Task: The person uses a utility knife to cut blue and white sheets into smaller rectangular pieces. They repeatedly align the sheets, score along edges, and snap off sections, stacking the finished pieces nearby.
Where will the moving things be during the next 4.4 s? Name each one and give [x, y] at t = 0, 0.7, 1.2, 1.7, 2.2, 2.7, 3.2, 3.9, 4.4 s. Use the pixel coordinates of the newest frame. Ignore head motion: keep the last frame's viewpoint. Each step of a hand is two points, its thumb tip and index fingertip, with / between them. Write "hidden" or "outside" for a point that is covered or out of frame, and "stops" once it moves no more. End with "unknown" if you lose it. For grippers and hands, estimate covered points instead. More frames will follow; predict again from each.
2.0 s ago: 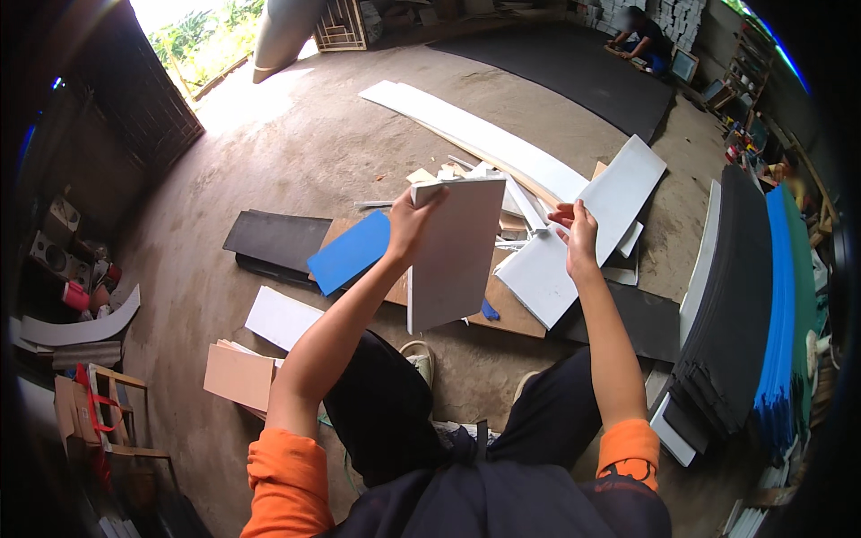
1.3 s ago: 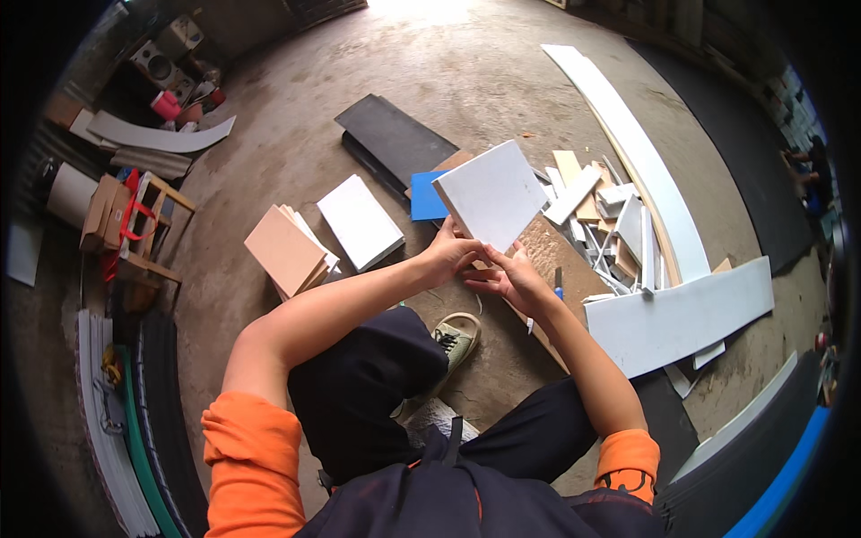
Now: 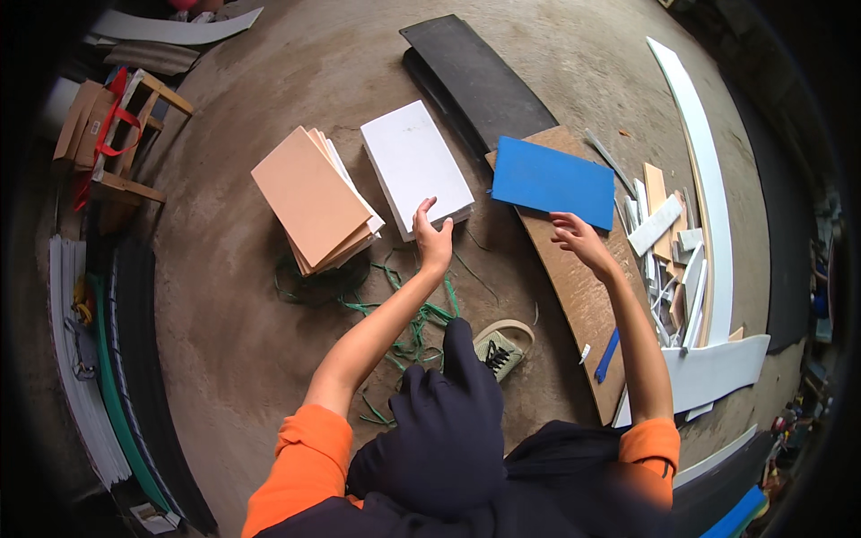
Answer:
blue utility knife: [607, 355] [630, 339] [657, 434] [655, 446] [683, 445] [652, 325] [624, 293] [654, 343] [658, 346]
long white foam sheet: [702, 375] [702, 375] [688, 380] [692, 385] [673, 365] [662, 328] [670, 319] stops
blue rectangular sheet: [553, 182] [553, 182] [553, 182] [553, 182] [553, 182] [553, 182] [581, 184] [652, 301] [691, 323]
left hand: [449, 219]/[434, 199] [524, 268]/[525, 254] [625, 362]/[630, 336] [645, 359]/[642, 343] [590, 280]/[589, 276] [541, 215]/[524, 185] [493, 155]/[478, 157] [560, 238]/[561, 240] [651, 234]/[642, 211]
right hand: [557, 229]/[552, 216] [603, 345]/[618, 335] [648, 431]/[629, 436] [647, 439]/[634, 442] [680, 437]/[671, 436] [633, 328]/[637, 330] [601, 308]/[621, 304] [654, 349]/[665, 348] [662, 305]/[663, 295]

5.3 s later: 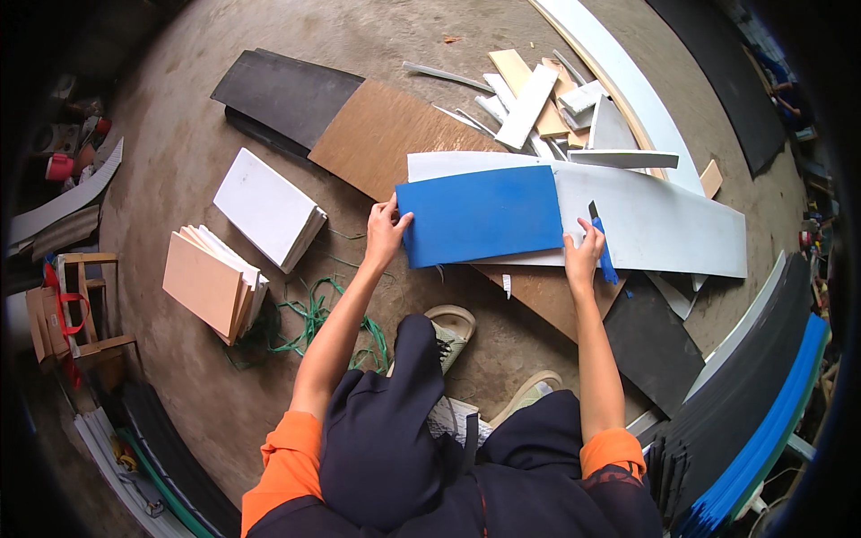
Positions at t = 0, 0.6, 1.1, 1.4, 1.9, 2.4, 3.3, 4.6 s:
blue rectangular sheet: [480, 215] [504, 207] stops
left hand: [409, 213]/[395, 191] [441, 201]/[427, 173] [439, 197]/[423, 166] [438, 196]/[425, 167] [439, 197]/[422, 176] [440, 197]/[422, 165] [433, 249]/[439, 207] [519, 255]/[512, 194]

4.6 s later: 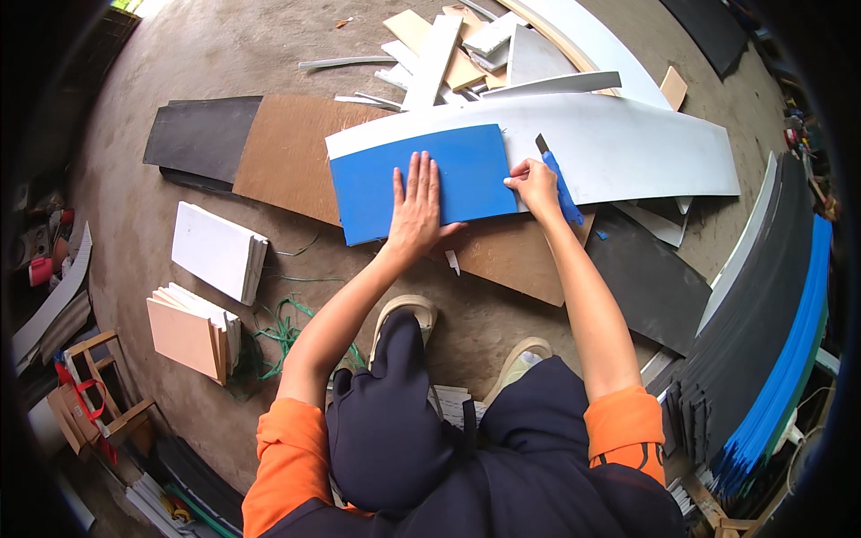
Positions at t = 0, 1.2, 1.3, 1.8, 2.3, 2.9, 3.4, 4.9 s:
blue utility knife: [560, 184] [560, 184] [560, 184] [560, 184] [560, 184] [560, 184] [560, 184] [488, 181]
blue rectangular sheet: [422, 182] [427, 179] [427, 179] [362, 197] [359, 197] [363, 194] [356, 198] [354, 195]
left hand: [462, 225]/[432, 163] [350, 198]/[342, 197] [351, 196]/[351, 192] [293, 212]/[291, 208] [301, 224]/[296, 202] [306, 231]/[293, 196] [294, 234]/[284, 200] [343, 240]/[297, 195]
right hand: [503, 181]/[513, 176] [517, 180]/[525, 173] [520, 180]/[526, 173] [452, 197]/[460, 194] [449, 194]/[457, 191] [454, 191]/[463, 189] [445, 193]/[454, 190] [483, 193]/[505, 170]

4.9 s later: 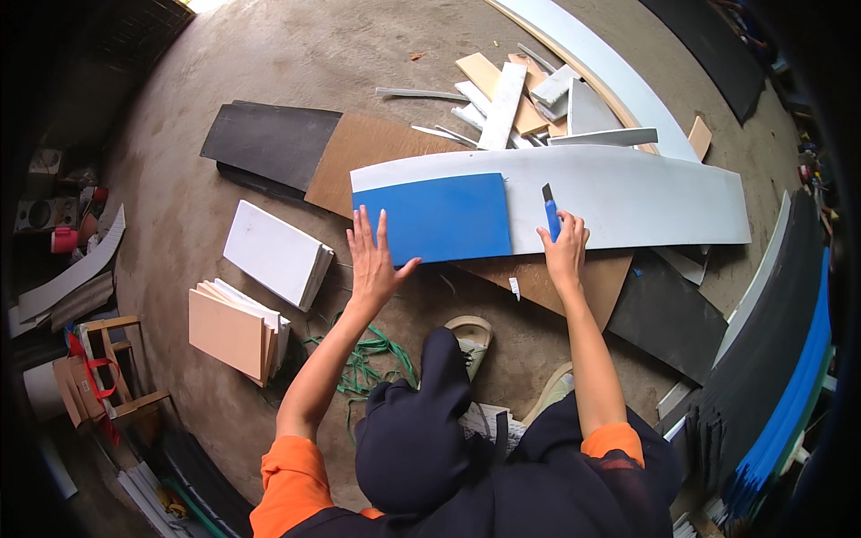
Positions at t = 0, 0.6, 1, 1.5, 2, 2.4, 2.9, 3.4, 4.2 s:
blue utility knife: [553, 219] [563, 216] [533, 207] [506, 185] [506, 225] [515, 283] [507, 179] [515, 221] [516, 285]
left hand: [418, 259]/[382, 211] [496, 261]/[492, 209] [489, 253]/[483, 194] unknown
right hand: [542, 230]/[562, 211] [553, 226]/[566, 220] [529, 219]/[532, 224] [507, 197]/[515, 198] [511, 244]/[517, 239] [513, 294]/[521, 293] [505, 200]/[517, 199] [498, 196]/[509, 192] [512, 266]/[515, 262]

